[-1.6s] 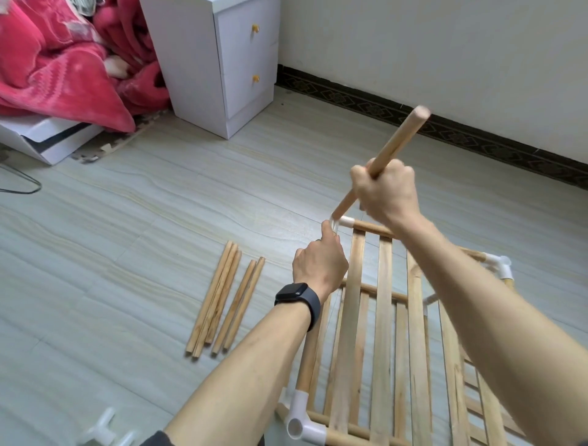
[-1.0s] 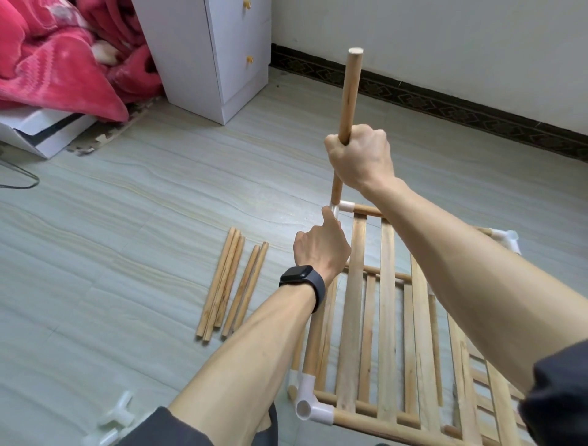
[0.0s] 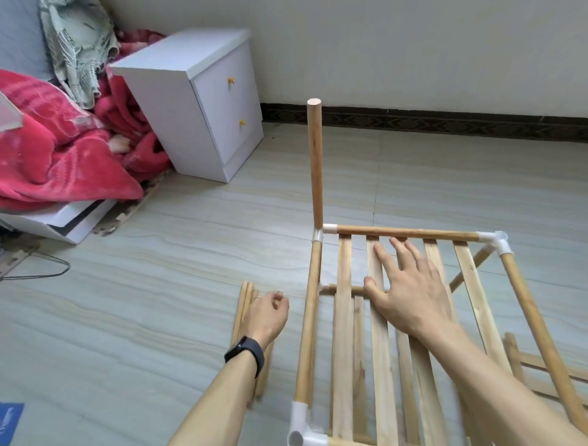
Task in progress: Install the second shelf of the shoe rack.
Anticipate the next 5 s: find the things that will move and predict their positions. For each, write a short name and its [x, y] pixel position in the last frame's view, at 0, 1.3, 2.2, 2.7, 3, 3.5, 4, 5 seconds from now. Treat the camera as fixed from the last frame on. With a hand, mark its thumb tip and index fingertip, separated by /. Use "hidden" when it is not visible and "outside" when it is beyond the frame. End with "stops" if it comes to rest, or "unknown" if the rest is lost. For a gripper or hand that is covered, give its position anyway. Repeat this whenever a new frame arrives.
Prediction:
round wooden rod: [266, 363] [506, 351] outside outside outside outside stops
round wooden rod: [261, 347] [261, 347] [261, 347] [261, 347] [261, 347] [261, 347] [259, 341] [369, 341]
left hand: [286, 292]/[285, 293] [435, 327]/[447, 325] [494, 297]/[474, 247] [491, 297]/[473, 247] [497, 300]/[475, 250] [263, 283]/[263, 271] [261, 364]/[254, 353] [317, 406]/[297, 347]
right hand: [369, 274]/[379, 241] [462, 257]/[442, 281] outside [554, 162]/[558, 183] [558, 167]/[555, 188] [339, 332]/[348, 291] [315, 307]/[322, 266] [367, 313]/[361, 336]

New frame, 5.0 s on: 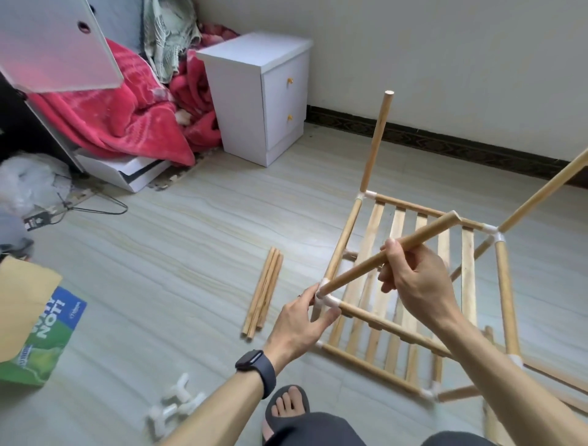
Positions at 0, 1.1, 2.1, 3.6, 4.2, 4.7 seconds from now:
wooden slatted shoe rack frame: [413, 290] [413, 290] [415, 249] [433, 273] [427, 263] [427, 263]
round wooden rod: [388, 255] [336, 247] [397, 132] stops
round wooden rod: [270, 292] [270, 292] [274, 284] [535, 331] [477, 306] [450, 289]
left hand: [340, 306]/[327, 276] [331, 300]/[327, 295] [266, 316]/[265, 308] [410, 344]/[403, 313] [407, 341]/[402, 309] [407, 336]/[395, 312]
right hand: [389, 237]/[381, 256] [325, 256]/[330, 254] [339, 244]/[362, 222] [512, 313]/[483, 324] [438, 307]/[438, 319] [423, 292]/[422, 305]

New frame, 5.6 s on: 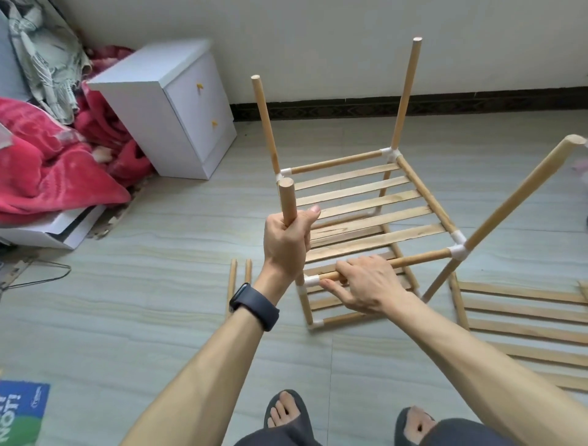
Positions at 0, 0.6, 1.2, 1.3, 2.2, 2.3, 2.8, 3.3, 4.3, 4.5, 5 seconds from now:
wooden slatted shoe rack frame: [367, 225] [362, 234] [365, 240] [364, 238] [367, 241] [368, 240] [366, 248] [352, 251] stops
round wooden rod: [291, 221] [292, 225] [267, 233] [267, 231] [261, 229] stops
white plastic corner connector: hidden hidden hidden hidden hidden hidden hidden hidden [237, 377] [234, 325] [279, 252]
left hand: [315, 208]/[304, 242] [317, 217]/[307, 250] [287, 231]/[281, 257] [289, 234]/[282, 259] [284, 236]/[280, 256] [284, 236]/[280, 256] [285, 231]/[286, 254] [202, 368]/[177, 364] [236, 375]/[231, 368] [230, 328]/[229, 323] [255, 238]/[257, 286]
right hand: [323, 279]/[345, 280] [320, 282]/[343, 281] [343, 282]/[366, 285] [341, 279]/[371, 286] [471, 226]/[475, 258] [468, 227]/[471, 257] [469, 225]/[464, 254] [318, 293]/[332, 264] [280, 295]/[282, 255] [278, 294]/[281, 255] [285, 278]/[275, 254]

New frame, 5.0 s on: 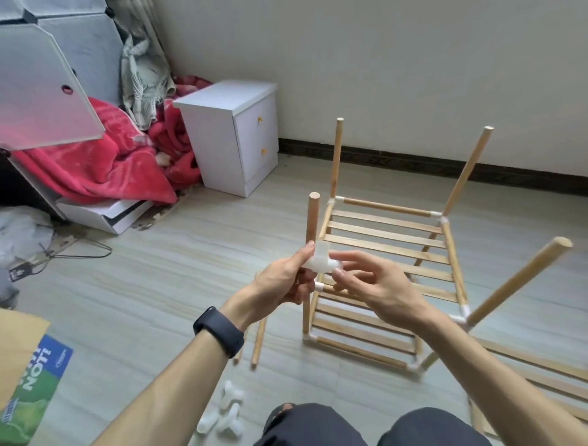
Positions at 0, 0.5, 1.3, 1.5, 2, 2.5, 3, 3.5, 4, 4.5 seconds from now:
white plastic corner connector: [321, 260] [333, 235] [325, 175] [321, 180] [317, 180] [323, 184] [329, 187] [323, 186] stops
white plastic corner connector: [231, 394] [231, 394] [231, 394] [231, 394] [231, 394] [231, 394] [231, 394] [235, 396] [240, 397] [349, 292]
left hand: [314, 240]/[309, 277] [328, 247]/[325, 218] [321, 191]/[313, 167] [318, 193]/[311, 186] [321, 198]/[309, 180] [318, 195]/[316, 168] [323, 200]/[320, 171] [243, 392]/[244, 375] [238, 398]/[241, 388] [351, 288]/[352, 280]
right hand: [335, 274]/[326, 256] [348, 234]/[343, 259] [322, 139]/[318, 172] [321, 148]/[319, 180] [334, 171]/[325, 175] [334, 255]/[341, 258] [336, 288]/[356, 300] [317, 309]/[324, 276] [320, 315]/[326, 281] [352, 288]/[346, 274]

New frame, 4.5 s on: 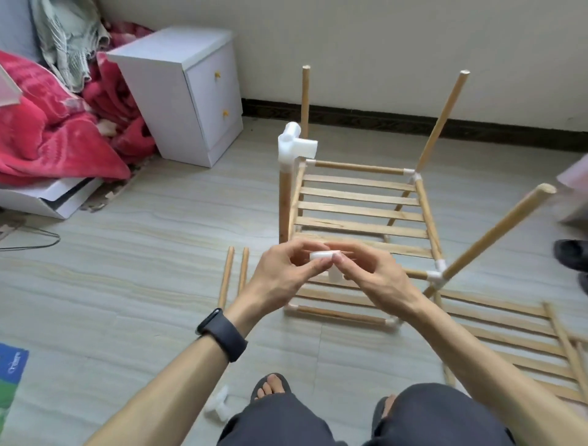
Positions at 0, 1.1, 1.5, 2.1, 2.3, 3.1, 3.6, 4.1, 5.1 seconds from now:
wooden slatted shoe rack frame: [360, 235] [360, 235] [360, 235] [360, 235] [360, 235] [360, 235] [334, 231] [348, 231] [346, 234]
white plastic corner connector: [329, 263] outside [571, 168] [546, 176] [540, 177] [245, 139] stops
left hand: [331, 258]/[332, 249] [577, 134]/[546, 141] [498, 244]/[495, 241] [491, 245]/[488, 241] [491, 247]/[489, 241] [471, 265]/[465, 259] [323, 261]/[323, 257] [264, 214]/[260, 213] [234, 383]/[228, 375]
right hand: [332, 258]/[324, 243] [572, 203]/[560, 188] [551, 190]/[541, 178] [536, 192]/[555, 150] [548, 192]/[555, 154] [496, 242]/[494, 218] [352, 269]/[357, 255] [330, 266]/[333, 263] [329, 277]/[335, 252]

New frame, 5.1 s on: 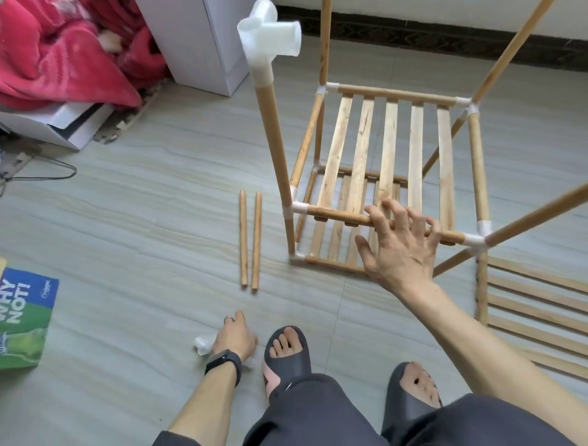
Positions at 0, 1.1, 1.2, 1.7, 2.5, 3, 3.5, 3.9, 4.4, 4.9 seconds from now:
wooden slatted shoe rack frame: [386, 175] [386, 175] [386, 175] [386, 175] [386, 175] [386, 175] [387, 194] [408, 179] [425, 193] [417, 185]
white plastic corner connector: hidden [545, 199] outside outside outside outside stops
left hand: [249, 334]/[243, 325] [534, 154]/[492, 157] outside/[553, 142] outside [583, 217]/[587, 198] outside/[584, 213] [587, 235]/[577, 219] [462, 217]/[456, 214] [376, 172]/[354, 212] [371, 161]/[344, 198]
right hand: [360, 240]/[370, 211] [552, 221]/[573, 149] outside outside outside outside [469, 247]/[458, 214] [421, 249]/[421, 239] [348, 235]/[358, 236] [341, 223]/[352, 227]

